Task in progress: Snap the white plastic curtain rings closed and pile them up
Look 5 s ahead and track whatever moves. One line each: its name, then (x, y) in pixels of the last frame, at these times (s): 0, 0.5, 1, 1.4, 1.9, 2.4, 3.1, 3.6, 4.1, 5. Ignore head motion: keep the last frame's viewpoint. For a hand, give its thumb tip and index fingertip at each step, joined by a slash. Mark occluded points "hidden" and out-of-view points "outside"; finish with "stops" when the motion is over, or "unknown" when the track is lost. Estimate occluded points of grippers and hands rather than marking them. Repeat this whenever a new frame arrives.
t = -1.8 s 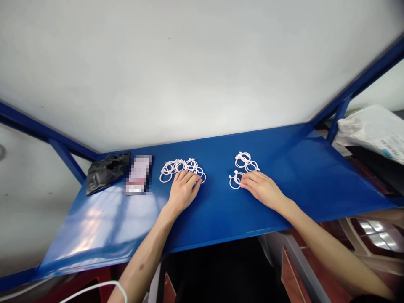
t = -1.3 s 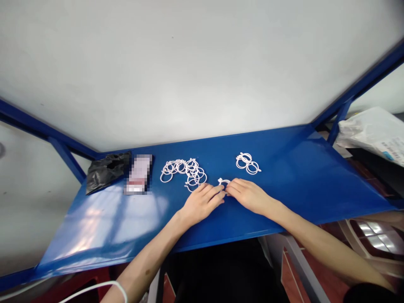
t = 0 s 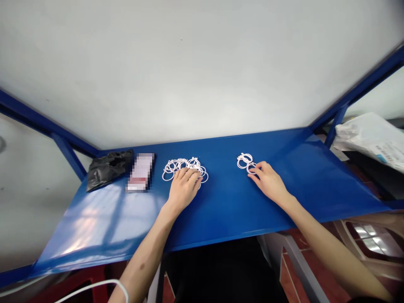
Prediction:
white plastic curtain ring: (252, 168) (251, 174) (251, 174) (250, 174) (219, 185) hidden hidden hidden hidden hidden
white plastic curtain ring: (242, 162) (242, 162) (242, 162) (242, 162) (242, 162) (242, 162) (241, 162) (229, 169) (217, 183) (221, 186)
left hand: (201, 177)/(202, 175) (203, 179)/(205, 179) (203, 179)/(205, 179) (203, 179)/(204, 179) (221, 195)/(221, 196) (206, 180)/(209, 177) (203, 178)/(205, 178) (208, 182)/(211, 180) (216, 194)/(218, 197) (218, 192)/(216, 198)
right hand: (250, 174)/(251, 171) (253, 179)/(253, 182) (255, 179)/(253, 179) (254, 180)/(251, 182) (225, 195)/(224, 198) (233, 173)/(231, 165) (246, 165)/(245, 166) (230, 174)/(231, 176) (222, 194)/(224, 196) (223, 191)/(223, 192)

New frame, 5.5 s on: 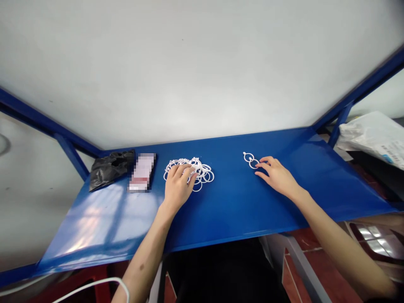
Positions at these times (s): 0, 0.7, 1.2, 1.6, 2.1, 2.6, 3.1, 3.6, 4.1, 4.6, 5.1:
pair of white curtain rings: (251, 161) (244, 159) (240, 159) (231, 165) (216, 178) hidden hidden hidden hidden hidden hidden
left hand: (195, 173)/(196, 169) (204, 179)/(207, 179) (211, 186)/(214, 185) (213, 187)/(217, 183) (214, 190)/(214, 195) (190, 173)/(194, 172) (211, 186)/(211, 183) (227, 200)/(230, 198) stops
right hand: (256, 171)/(255, 167) (244, 164)/(243, 166) (241, 165)/(242, 166) (233, 174)/(234, 174) (222, 189)/(220, 193) (228, 178)/(226, 171) (230, 174)/(229, 170) (232, 173)/(232, 166) (233, 172)/(231, 166) (225, 178)/(227, 164) (225, 178)/(228, 164)

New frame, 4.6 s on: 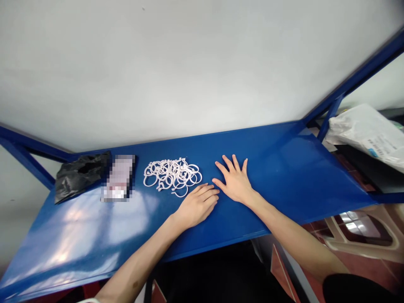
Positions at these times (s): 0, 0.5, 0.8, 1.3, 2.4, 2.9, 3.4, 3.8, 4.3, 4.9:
white plastic curtain ring: hidden hidden hidden hidden (194, 171) (200, 174) (202, 176) (207, 175) (209, 175) (203, 184)
left hand: (215, 202)/(220, 200) (216, 202)/(219, 200) (216, 202)/(219, 200) (217, 203)/(220, 199) (200, 186)/(206, 178) (196, 185)/(203, 180) (197, 187)/(207, 183) (196, 185)/(204, 181) (202, 187)/(203, 181) (196, 183)/(199, 181)

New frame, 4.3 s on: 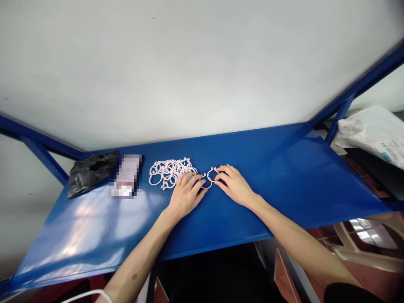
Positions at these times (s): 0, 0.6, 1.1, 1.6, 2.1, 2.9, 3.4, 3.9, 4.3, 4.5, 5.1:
white plastic curtain ring: (212, 175) (206, 184) (206, 189) (215, 179) (234, 168) stops
white plastic curtain ring: (206, 182) (206, 179) (206, 179) (206, 179) (208, 182) (206, 189) (206, 190) (231, 171) stops
white plastic curtain ring: hidden hidden hidden hidden hidden hidden hidden hidden (198, 179) (206, 182) (205, 188)
left hand: (205, 187)/(207, 181) (200, 183)/(202, 181) (203, 188)/(206, 188) (206, 188)/(207, 182) (206, 189)/(210, 189) (205, 189)/(206, 188) (207, 191)/(208, 191) (193, 179)/(192, 178) (200, 185)/(199, 186) (209, 193)/(207, 195) (206, 188)/(205, 189)
right hand: (216, 181)/(215, 181) (211, 191)/(206, 182) (211, 190)/(208, 191) (220, 177)/(214, 174) (223, 174)/(219, 168) (213, 190)/(209, 191) (214, 191)/(207, 193) (232, 166)/(229, 162) (217, 182)/(214, 177) (211, 189)/(209, 182) (212, 191)/(208, 191)

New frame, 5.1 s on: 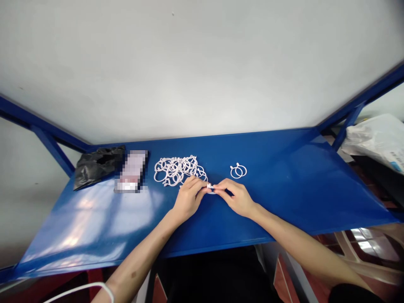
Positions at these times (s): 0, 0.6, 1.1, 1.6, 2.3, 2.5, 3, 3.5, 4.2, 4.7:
white plastic curtain ring: (210, 189) (222, 182) (234, 175) stops
white plastic curtain ring: hidden (202, 179) (207, 178) (214, 184) (211, 193) (211, 190) (241, 168) stops
white plastic curtain ring: hidden hidden hidden (202, 180) (202, 180) (202, 180) (201, 181) (210, 185) (210, 192) (225, 177)
left hand: (210, 188)/(209, 189) (206, 186)/(205, 180) (201, 186)/(207, 186) (209, 188)/(209, 184) (208, 191)/(210, 195) (211, 190)/(211, 190) (203, 186)/(201, 187) (213, 195)/(215, 194) (208, 190)/(206, 195) (207, 185)/(207, 178)
right hand: (216, 191)/(213, 191) (225, 180)/(219, 178) (230, 175)/(227, 169) (220, 186)/(217, 184) (217, 194)/(211, 197) (217, 191)/(210, 192) (240, 164)/(239, 162) (218, 187)/(214, 181) (215, 193)/(210, 193) (229, 175)/(224, 173)

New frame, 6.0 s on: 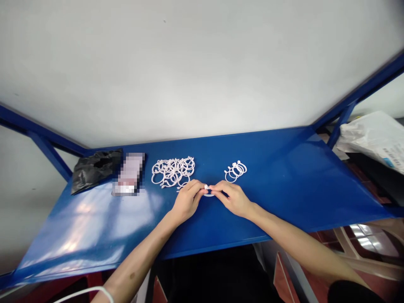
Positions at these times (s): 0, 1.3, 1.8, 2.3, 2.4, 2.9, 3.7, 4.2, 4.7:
white plastic curtain ring: (208, 191) (242, 167) (242, 167) (242, 167) (242, 167) (242, 167) (242, 167) hidden hidden
white plastic curtain ring: hidden (197, 176) (207, 183) (211, 188) (211, 187) (216, 187) (209, 194) (239, 169) (243, 167)
left hand: (206, 190)/(206, 192) (199, 182)/(199, 183) (211, 192)/(211, 193) (207, 190)/(211, 189) (209, 192)/(209, 189) (203, 186)/(200, 188) (205, 190)/(205, 195) (203, 188)/(199, 186) (205, 189)/(205, 190)
right hand: (214, 192)/(208, 190) (224, 179)/(221, 174) (214, 189)/(210, 187) (215, 185)/(210, 184) (216, 185)/(211, 184) (219, 183)/(213, 183) (214, 195)/(209, 197) (236, 168)/(232, 165) (224, 179)/(220, 174)

